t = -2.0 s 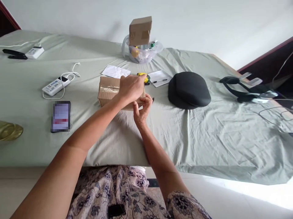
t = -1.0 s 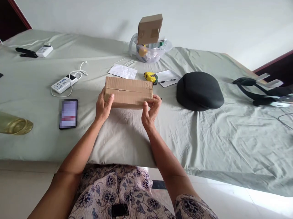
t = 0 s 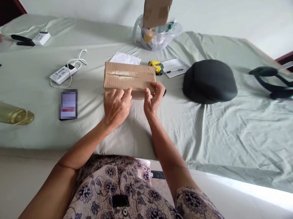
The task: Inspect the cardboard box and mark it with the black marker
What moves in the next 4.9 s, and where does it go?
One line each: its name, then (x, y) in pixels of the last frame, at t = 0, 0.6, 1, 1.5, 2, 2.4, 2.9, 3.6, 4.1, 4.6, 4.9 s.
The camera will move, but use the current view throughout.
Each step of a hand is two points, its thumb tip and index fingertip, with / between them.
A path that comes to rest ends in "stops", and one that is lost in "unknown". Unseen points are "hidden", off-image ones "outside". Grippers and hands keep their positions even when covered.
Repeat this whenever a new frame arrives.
brown cardboard box with scribbled corner: (130, 80) (128, 73) (131, 72) (127, 78) (126, 81) (128, 80) (124, 87) (126, 85) (129, 85) (132, 86) (127, 85)
left hand: (129, 95)/(130, 89) (128, 98)/(132, 93) (122, 73)/(126, 72) (112, 80)/(107, 80) (110, 83)/(107, 86) (109, 81)/(98, 73) (109, 91)/(100, 88) (113, 92)/(105, 94) (111, 94)/(106, 89) (117, 97)/(108, 88) (107, 94)/(102, 92)
right hand: (146, 90)/(149, 85) (148, 57)/(148, 63) (150, 58)/(148, 62) (147, 80)/(146, 77) (171, 68)/(173, 67) (152, 76)/(151, 69) (140, 97)/(147, 83) (135, 97)/(145, 98) (149, 91)/(153, 83) (154, 89)/(153, 93) (147, 92)/(146, 93)

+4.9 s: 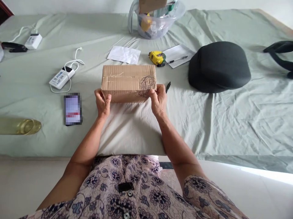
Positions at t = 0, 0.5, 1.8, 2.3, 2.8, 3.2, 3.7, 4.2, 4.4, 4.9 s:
brown cardboard box with scribbled corner: (129, 83) (131, 81) (132, 87) (130, 83) (125, 86) (122, 84) (131, 86) (125, 83) stops
left hand: (109, 96)/(103, 93) (114, 96)/(106, 88) (117, 99)/(105, 82) (121, 97)/(108, 90) (114, 94)/(103, 86) (105, 91)/(98, 85) (110, 97)/(103, 88) (109, 94)/(99, 83) (109, 94)/(99, 83) (102, 92)/(95, 86)
right hand: (151, 89)/(149, 89) (143, 94)/(154, 83) (157, 87)/(156, 85) (138, 96)/(147, 89) (147, 90)/(147, 86) (149, 92)/(147, 82) (163, 85)/(159, 75) (149, 93)/(149, 78) (144, 100)/(146, 80) (144, 96)/(143, 84)

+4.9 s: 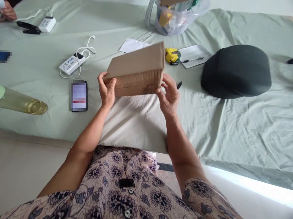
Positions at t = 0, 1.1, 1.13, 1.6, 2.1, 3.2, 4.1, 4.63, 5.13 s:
brown cardboard box with scribbled corner: (136, 72) (158, 53) (158, 53) (140, 55) (135, 56) (146, 71) (141, 68) (137, 67) (140, 66)
black marker: (179, 85) (179, 85) (179, 85) (179, 85) (179, 85) (179, 85) (173, 86) (165, 88) (176, 103)
left hand: (112, 80)/(106, 73) (130, 90)/(119, 72) (130, 90)/(119, 72) (133, 91)/(121, 72) (133, 91)/(121, 71) (143, 96)/(128, 76) (138, 94)/(124, 74) (136, 93)/(122, 74) (135, 93)/(123, 72)
right hand: (156, 89)/(156, 77) (173, 81)/(181, 68) (175, 80)/(183, 67) (130, 100)/(128, 91) (147, 88)/(153, 72) (157, 82)/(155, 81) (171, 90)/(167, 87) (167, 90)/(165, 86) (172, 106)/(176, 101)

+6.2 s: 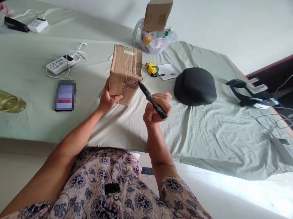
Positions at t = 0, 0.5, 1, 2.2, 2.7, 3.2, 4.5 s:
black marker: (152, 100) (167, 86) (150, 92) stops
smartphone with lit screen: (65, 96) (65, 96) (65, 96) (76, 94) (82, 92) (88, 90) (111, 94)
right hand: (148, 104)/(147, 97) (163, 92)/(163, 87) (149, 98)/(147, 95) (155, 91)/(154, 87) (154, 91)/(151, 89) (153, 91)/(151, 88) (125, 130)/(115, 115)

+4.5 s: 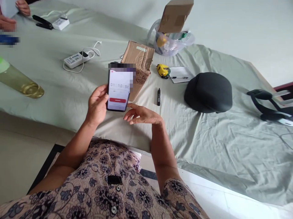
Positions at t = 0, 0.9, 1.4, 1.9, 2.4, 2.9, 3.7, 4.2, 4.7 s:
brown cardboard box with scribbled corner: (139, 68) (139, 68) (139, 68) (136, 67) (140, 54) (146, 66) (142, 63) (139, 62) (139, 62)
smartphone with lit screen: (120, 88) (90, 84) (78, 89) stops
left hand: (111, 95)/(109, 85) (84, 87)/(81, 80) (71, 87)/(72, 84) (125, 68)/(107, 32) (142, 70)/(135, 57) (121, 75)/(119, 80) (114, 77)/(113, 81) (113, 77)/(112, 81) (116, 77)/(113, 80)
right hand: (129, 124)/(121, 110) (128, 117)/(123, 111) (134, 106)/(134, 106) (132, 98)/(143, 79) (134, 94)/(138, 84) (150, 89)/(156, 81) (144, 92)/(150, 82) (143, 93)/(148, 82) (143, 93)/(148, 84)

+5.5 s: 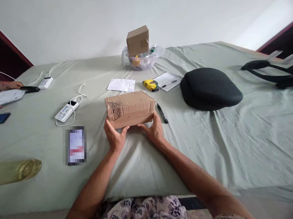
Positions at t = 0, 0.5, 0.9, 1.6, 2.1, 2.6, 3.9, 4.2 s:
brown cardboard box with scribbled corner: (130, 109) (130, 111) (127, 115) (128, 113) (129, 115) (125, 112) (132, 105) (135, 109)
left hand: (129, 126)/(106, 118) (115, 123)/(106, 117) (123, 126)/(111, 114) (137, 134)/(125, 119) (128, 135)/(120, 119) (120, 133)/(111, 117) (117, 124)/(113, 116) (130, 131)/(111, 115)
right hand: (137, 125)/(149, 109) (150, 122)/(151, 113) (141, 131)/(142, 121) (140, 128)/(137, 126) (154, 118)/(148, 111) (150, 119)/(147, 112) (146, 123)/(144, 119) (141, 133)/(141, 127)

